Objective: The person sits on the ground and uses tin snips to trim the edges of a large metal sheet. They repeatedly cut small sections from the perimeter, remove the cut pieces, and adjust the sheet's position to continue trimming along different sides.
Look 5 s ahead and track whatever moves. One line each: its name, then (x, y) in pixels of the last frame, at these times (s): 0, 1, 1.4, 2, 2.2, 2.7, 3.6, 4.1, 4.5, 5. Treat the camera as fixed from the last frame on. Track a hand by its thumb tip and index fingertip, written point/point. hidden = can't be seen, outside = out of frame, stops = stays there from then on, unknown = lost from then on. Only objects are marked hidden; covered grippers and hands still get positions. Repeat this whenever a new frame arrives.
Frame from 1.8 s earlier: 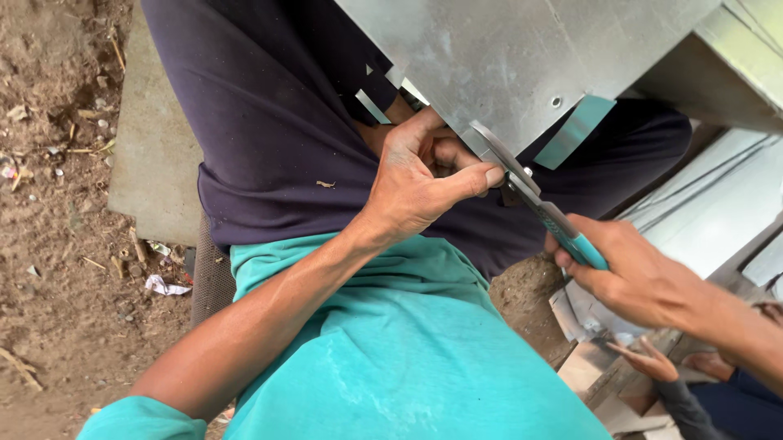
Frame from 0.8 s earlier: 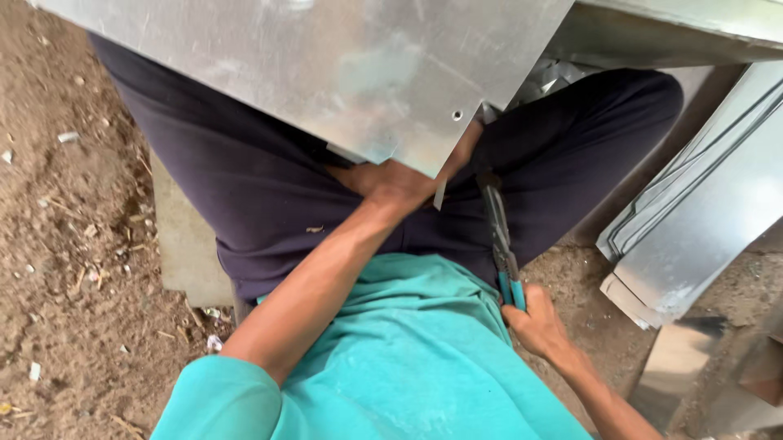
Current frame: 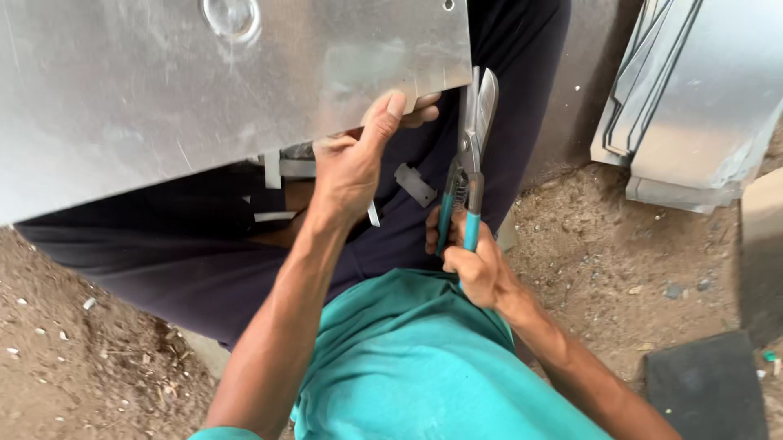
large metal sheet: (220, 79) (249, 83) (216, 89) (229, 96) (232, 94) (193, 99) (201, 85) (53, 195) (42, 220) (55, 223)
tin snips with teal handles: (469, 165) (488, 215) (460, 171) (475, 140) (475, 143) (412, 148) (557, 116) (378, 152) (328, 123) (327, 78)
left hand: (396, 104)/(414, 92) (223, 157)/(230, 151) (313, 131)/(333, 109) (317, 122)/(334, 107) (327, 119)/(338, 101) (391, 86)/(391, 70) (123, 212)/(125, 165) (113, 207)/(132, 194) (143, 190)/(182, 163) (142, 175)/(155, 151)
right hand: (449, 256)/(429, 227) (505, 265)/(493, 261) (498, 244)/(478, 217) (535, 181)/(521, 185) (518, 200)/(516, 199) (371, 232)/(376, 237) (547, 192)/(537, 172) (408, 209)/(393, 209) (393, 176)/(365, 164) (394, 94)/(388, 96)

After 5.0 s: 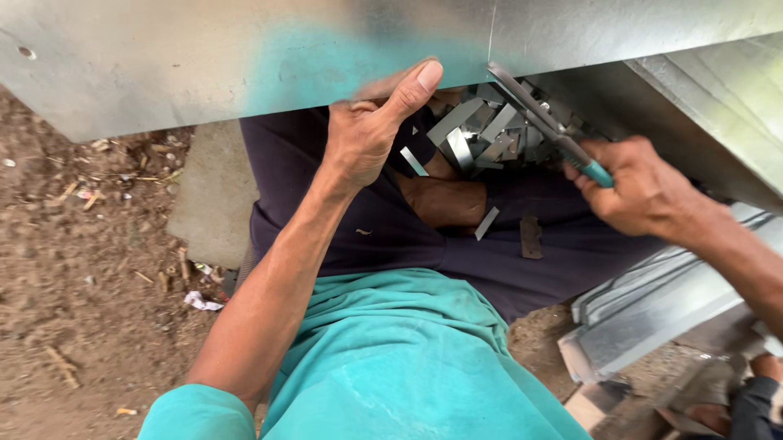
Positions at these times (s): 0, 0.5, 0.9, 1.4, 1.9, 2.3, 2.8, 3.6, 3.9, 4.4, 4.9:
large metal sheet: (330, 49) (295, 66) (284, 54) (245, 5) outside (437, 3) outside outside (469, 5) (517, 64) (533, 83)
tin snips with teal handles: (551, 128) (474, 169) (488, 167) (468, 299) (475, 301) (475, 301) (475, 301) (475, 301) (470, 293) (437, 304) (507, 266)
small dark notched metal gauge: (531, 237) (531, 237) (531, 237) (531, 237) (533, 222) (617, 155) (616, 158) (626, 144) (576, 191) (514, 251) (514, 251)
left hand: (430, 83)/(433, 69) (479, 111)/(482, 93) (475, 109)/(474, 90) (486, 171)/(474, 135) (196, 127)/(187, 126) (512, 167)/(498, 192) (502, 163)/(480, 195) (515, 167)/(512, 186) (519, 177)/(509, 187) (564, 191)/(554, 186) (587, 209)/(581, 199)
right hand: (590, 182)/(575, 177) (425, 248)/(420, 229) (473, 231)/(475, 230) (494, 348)/(505, 326) (547, 224)/(548, 206) (623, 177)/(640, 171) (649, 189)/(634, 179) (677, 129)/(686, 122) (472, 282)/(470, 273) (463, 343)/(469, 335) (505, 339)/(487, 293)

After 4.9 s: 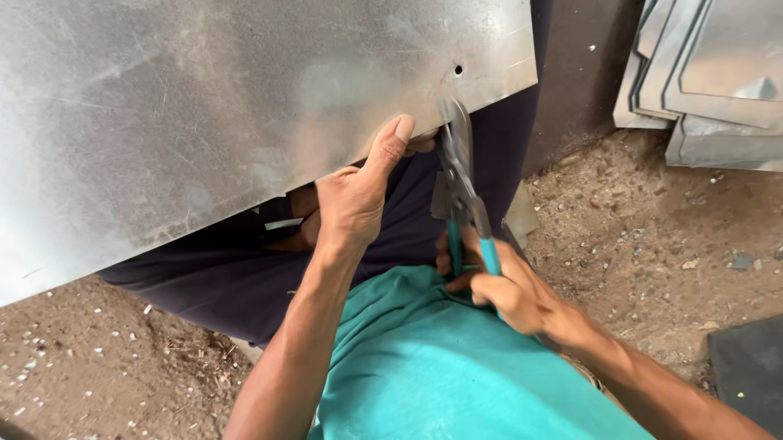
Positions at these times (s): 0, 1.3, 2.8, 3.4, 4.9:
large metal sheet: (232, 110) (88, 136) outside outside outside
tin snips with teal handles: (465, 193) (430, 182) (419, 208) stops
left hand: (407, 130)/(410, 116) (210, 199)/(227, 195) (323, 177)/(298, 146) (337, 176)/(326, 166) (330, 178)/(318, 170)
right hand: (477, 288)/(442, 252) (458, 243)/(453, 239) (471, 263)/(466, 265) (474, 266)/(473, 272) (471, 263)/(470, 270)

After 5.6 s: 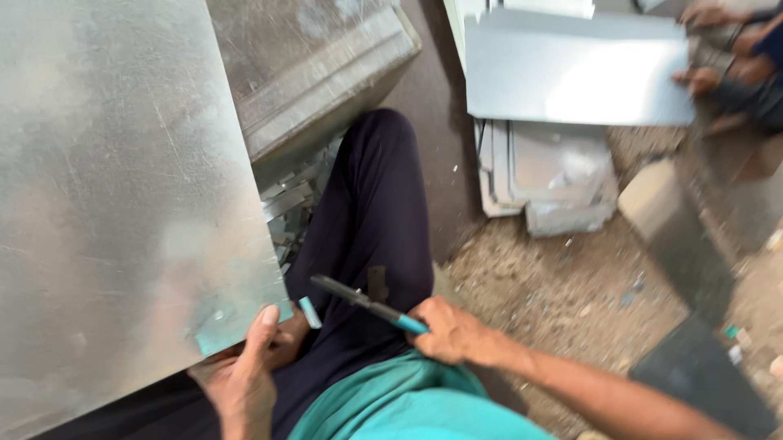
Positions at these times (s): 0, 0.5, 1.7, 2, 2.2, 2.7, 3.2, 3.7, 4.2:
large metal sheet: (122, 202) (104, 217) (18, 377) (82, 320) (81, 327) (82, 362) (74, 375) (63, 365) (45, 371)
tin snips with teal handles: (372, 306) (374, 306) (359, 292) (388, 296) (330, 314) (281, 317) (276, 315) (248, 336) (220, 333)
rectangular metal offcut: hidden hidden hidden hidden hidden hidden hidden (128, 430) (150, 415)
left hand: (268, 310)/(259, 306) (274, 314)/(265, 312) (223, 347)/(242, 360) (155, 390)/(177, 385) (157, 409)/(170, 392) outside/(163, 429) outside (153, 432)/(170, 430) (173, 422)/(187, 420)
right hand: (415, 337)/(413, 336) (425, 335)/(424, 340) (397, 321)/(409, 287) (398, 328)/(383, 333) (373, 323)/(349, 329) (347, 338)/(312, 332) (320, 321)/(316, 323) (296, 342)/(285, 343) (273, 335)/(275, 332)

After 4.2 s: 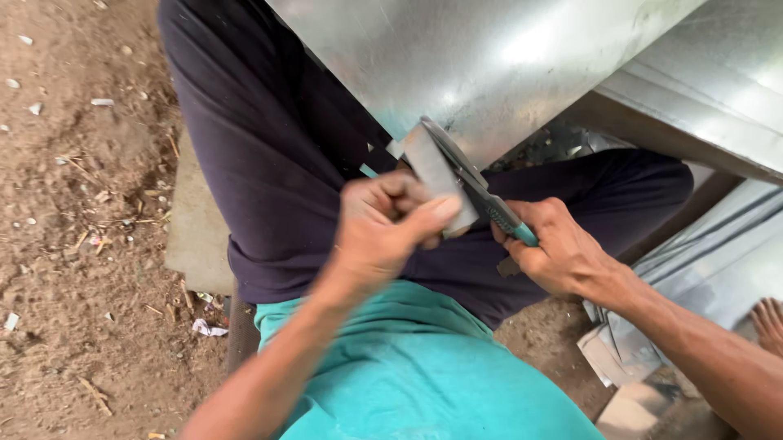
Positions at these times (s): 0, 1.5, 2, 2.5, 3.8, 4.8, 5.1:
large metal sheet: (471, 61) outside outside outside outside outside (695, 47)
tin snips with teal handles: (480, 186) (492, 300) (492, 300) (492, 300) (458, 120) (515, 217) (530, 227)
left hand: (450, 207)/(441, 213) outside (533, 50)/(526, 51) (190, 23)/outside (319, 89)/(328, 72) (579, 115)/(560, 106) (661, 161)/(641, 166)
right hand: (514, 244)/(507, 240) outside outside (530, 303)/(552, 265) (497, 175)/(467, 161) (507, 278)/(480, 235) (519, 280)/(513, 231)

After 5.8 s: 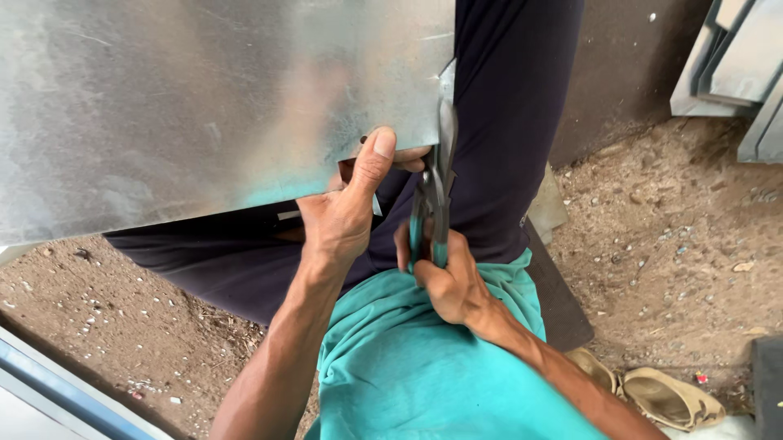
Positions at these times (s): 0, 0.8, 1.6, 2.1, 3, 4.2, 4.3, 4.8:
large metal sheet: (220, 104) (54, 234) (61, 189) (61, 189) (96, 209) (113, 223) (115, 222) (128, 208)
tin snips with teal handles: (434, 189) (499, 200) (466, 99) (402, 82) (345, 97) (354, 112) (358, 116) (361, 104)
left hand: (382, 152)/(345, 96) (200, 269)/(192, 271) (239, 211)/(228, 197) (267, 216)/(248, 198) (175, 235)/(185, 207) (174, 223)/(186, 206) (176, 224)/(187, 206) (185, 218)/(197, 200)
right hand: (425, 268)/(408, 255) (522, 242)/(539, 240) (489, 161)/(483, 161) (446, 145)/(408, 119) (376, 139)/(353, 137) (372, 163)/(366, 160) (379, 168)/(365, 160) (388, 131)/(384, 134)

